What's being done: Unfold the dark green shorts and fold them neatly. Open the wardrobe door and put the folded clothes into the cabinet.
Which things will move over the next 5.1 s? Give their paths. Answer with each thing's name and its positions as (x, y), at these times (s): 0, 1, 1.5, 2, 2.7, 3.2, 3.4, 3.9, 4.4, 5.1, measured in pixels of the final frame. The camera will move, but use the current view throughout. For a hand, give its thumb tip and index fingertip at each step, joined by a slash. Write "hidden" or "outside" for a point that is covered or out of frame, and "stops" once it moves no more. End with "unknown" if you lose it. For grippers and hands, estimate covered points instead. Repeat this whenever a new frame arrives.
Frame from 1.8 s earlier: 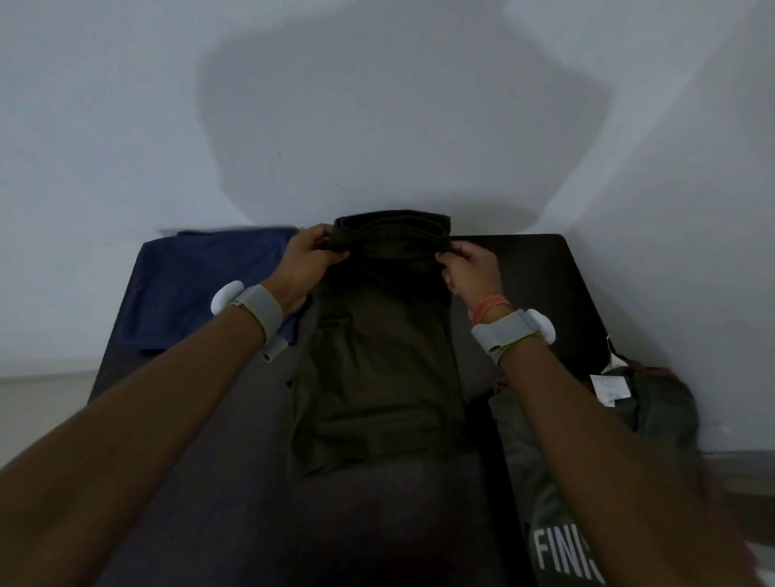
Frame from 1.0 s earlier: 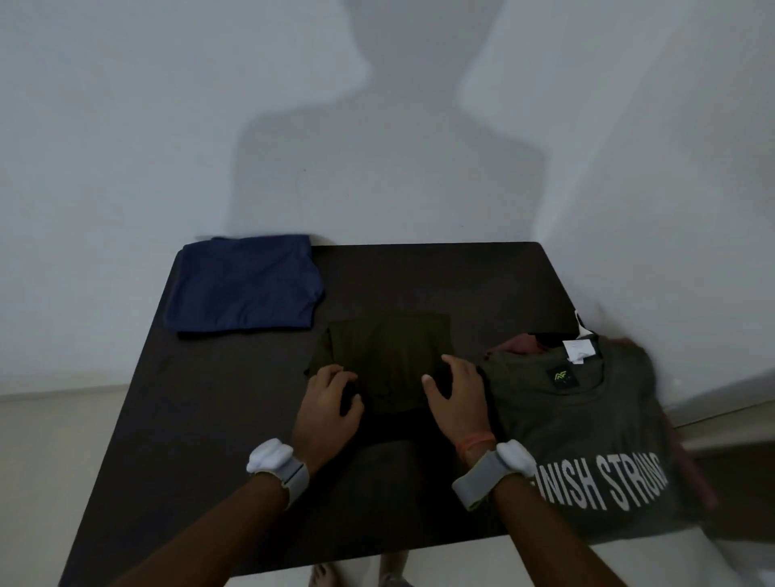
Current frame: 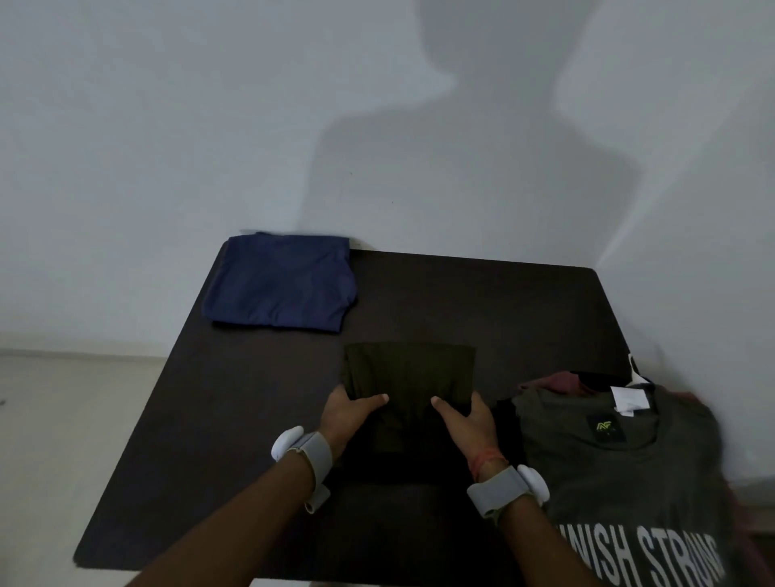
dark green shorts: (407, 397) (304, 276) (306, 299) (359, 398) (394, 455) stops
folded navy blue garment: (282, 282) (282, 282) (264, 342) hidden hidden (378, 542) stops
left hand: (386, 394)/(362, 385) (258, 261)/(221, 261) (267, 299)/(237, 292) (324, 426)/(285, 410) (351, 551)/(296, 504) outside outside outside outside outside
right hand: (432, 397)/(444, 387) (325, 269)/(352, 275) (316, 306)/(346, 305) (385, 425)/(414, 422) (466, 577)/(490, 556) outside outside outside outside outside

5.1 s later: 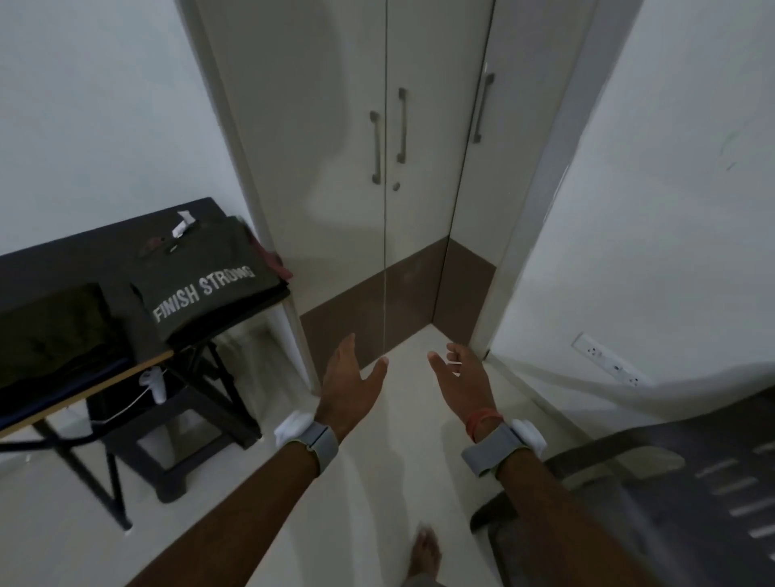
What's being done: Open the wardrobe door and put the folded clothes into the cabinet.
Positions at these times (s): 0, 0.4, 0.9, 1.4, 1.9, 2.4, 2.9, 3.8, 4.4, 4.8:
white wardrobe door with metal handle: (315, 145) (315, 145) (315, 145) (295, 87) (322, 108) (324, 110) (304, 96) (276, 130) (237, 147) (233, 144)
white wardrobe door with handle and lock: (426, 145) (426, 145) (426, 145) (432, 88) (447, 83) (462, 75) (502, 57) (508, 49) (519, 51) (520, 55)
left hand: (389, 352)/(352, 327) (412, 256)/(386, 248) (384, 134)/(375, 140) (384, 118)/(390, 137) (398, 120)/(410, 142) (399, 151)/(408, 167) (381, 176)/(401, 196) (339, 200)/(356, 206) (285, 216)/(295, 229) (286, 224)/(309, 233)
right hand: (434, 348)/(445, 342) (459, 259)/(465, 262) (415, 143)/(419, 145) (402, 114)/(402, 107) (434, 104)/(430, 117) (473, 101)/(458, 117) (532, 98)/(515, 120) (529, 101)/(515, 120) (532, 96)/(517, 115) (534, 97)/(518, 114)

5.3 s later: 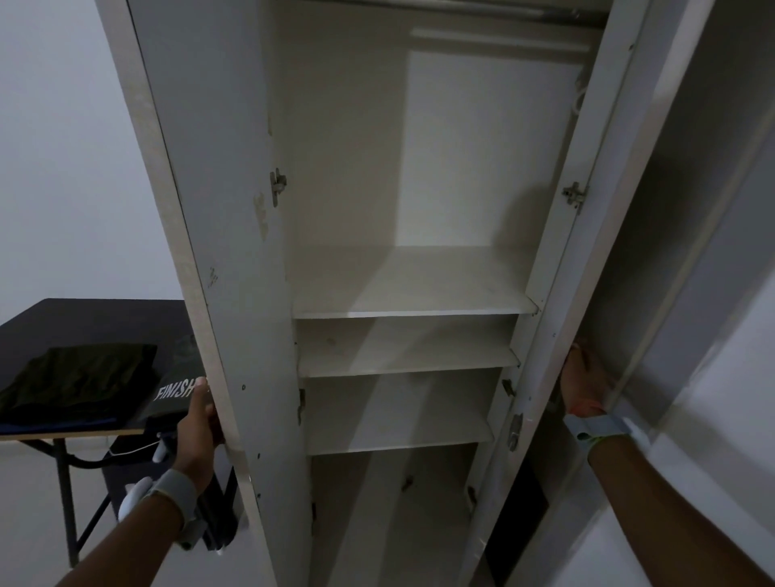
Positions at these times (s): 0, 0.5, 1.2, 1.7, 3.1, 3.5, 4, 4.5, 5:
stack of folded T-shirts with FINISH STRONG print: (177, 380) (177, 380) (177, 380) (177, 380) (213, 380) (208, 385) (169, 420) (120, 501) outside
white wardrobe door with metal handle: (236, 290) (241, 297) (246, 310) stops
left hand: (204, 381)/(237, 394) (222, 385)/(241, 407) (128, 491)/(142, 516) (113, 489)/(127, 509) (193, 356)/(181, 377) (197, 358)/(191, 384) (167, 386)/(175, 400) (140, 456)/(149, 453) outside
right hand: (576, 342)/(566, 349) (512, 401)/(503, 416) (260, 525)/(275, 543) (184, 486)/(184, 506) (249, 356)/(279, 382) (245, 368)/(272, 390) (197, 418)/(226, 423) (144, 526)/(163, 546) outside

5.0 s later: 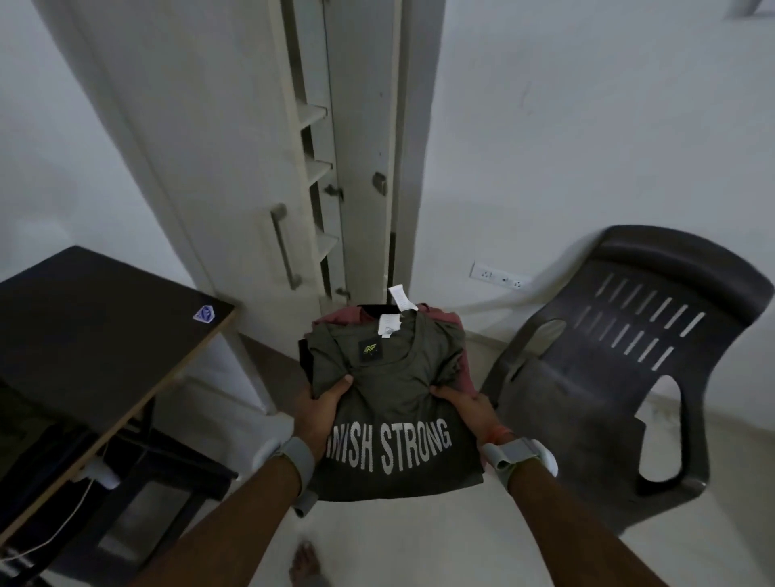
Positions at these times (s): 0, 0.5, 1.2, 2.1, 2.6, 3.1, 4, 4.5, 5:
stack of folded T-shirts with FINISH STRONG print: (390, 408) (432, 296) (342, 106) (248, 70) (242, 80) (243, 80) (275, 82) stops
left hand: (353, 373)/(338, 372) (397, 270)/(386, 278) (298, 142)/(297, 151) (211, 77)/(215, 85) (235, 79)/(206, 77) (241, 87)/(216, 94) (333, 146)/(302, 144) (382, 192)/(357, 194) (361, 252)/(349, 255)
right hand: (430, 391)/(439, 395) (461, 280)/(470, 289) (352, 94)/(356, 99) (253, 55)/(261, 61) (244, 73)/(247, 77) (250, 79)/(263, 82) (318, 130)/(318, 134) (371, 181)/(372, 191) (352, 240)/(361, 256)

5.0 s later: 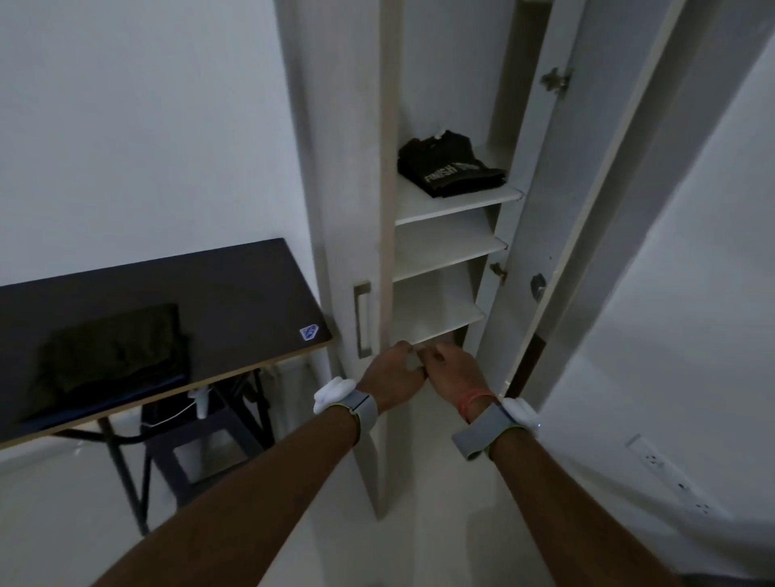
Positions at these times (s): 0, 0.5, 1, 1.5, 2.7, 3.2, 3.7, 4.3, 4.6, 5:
dark green shorts: (107, 357) (107, 357) (107, 357) (110, 352) (339, 495) (501, 476) (499, 312) (453, 202) (408, 171) (365, 172)
folded navy blue garment: (103, 404) (103, 404) hidden hidden hidden hidden hidden hidden hidden (374, 201)
left hand: (421, 365)/(413, 359) (252, 375)/(248, 379) (74, 367)/(66, 365) (75, 351)/(50, 375) (331, 466)/(317, 459) (496, 446)/(483, 437) (490, 290)/(477, 293) (436, 185)/(426, 192) (391, 159)/(377, 166) (336, 151)/(306, 153)
right hand: (419, 347)/(422, 368) (254, 373)/(263, 392) (148, 343)/(163, 352) (117, 342)/(159, 348) (368, 478)/(401, 468) (530, 465)/(551, 468) (513, 302)/(530, 305) (453, 191)/(458, 194) (412, 163)/(416, 165) (374, 165)/(384, 166)

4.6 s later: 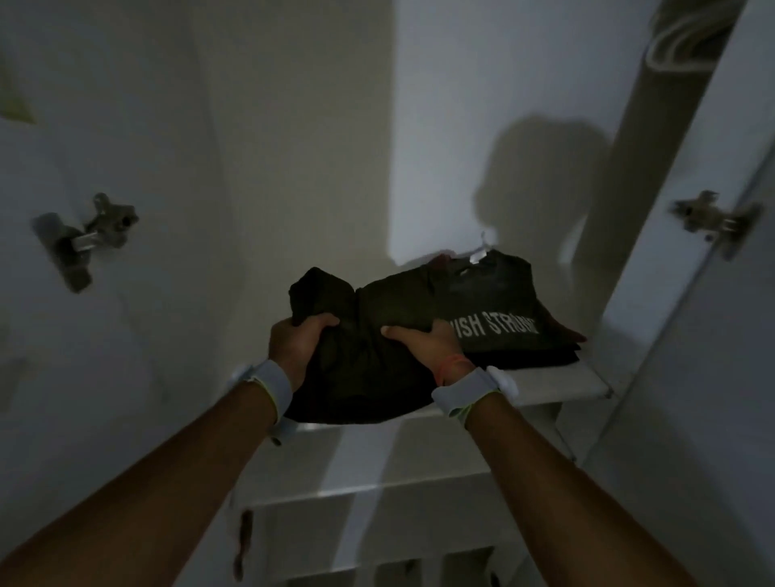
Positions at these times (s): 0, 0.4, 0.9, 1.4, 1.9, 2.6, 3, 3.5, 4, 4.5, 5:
dark green shorts: (361, 349) (326, 312) (332, 320) (330, 309) stops
left hand: (341, 317)/(327, 319) (296, 274)/(256, 271) (341, 297)/(313, 282) (386, 276)/(387, 274) (484, 284)/(477, 275) (489, 285)/(475, 270) (510, 302)/(503, 288) (506, 280)/(491, 275) (522, 273)/(513, 272) (519, 266)/(502, 269) (499, 281)/(495, 273)
right hand: (380, 328)/(403, 320) (354, 296)/(379, 293) (345, 305)/(373, 288) (422, 243)/(423, 249) (480, 266)/(485, 265) (511, 274)/(530, 277) (528, 308)/(552, 316) (542, 303)/(550, 304) (498, 288)/(535, 296) (503, 287)/(531, 287) (516, 296)/(540, 298)

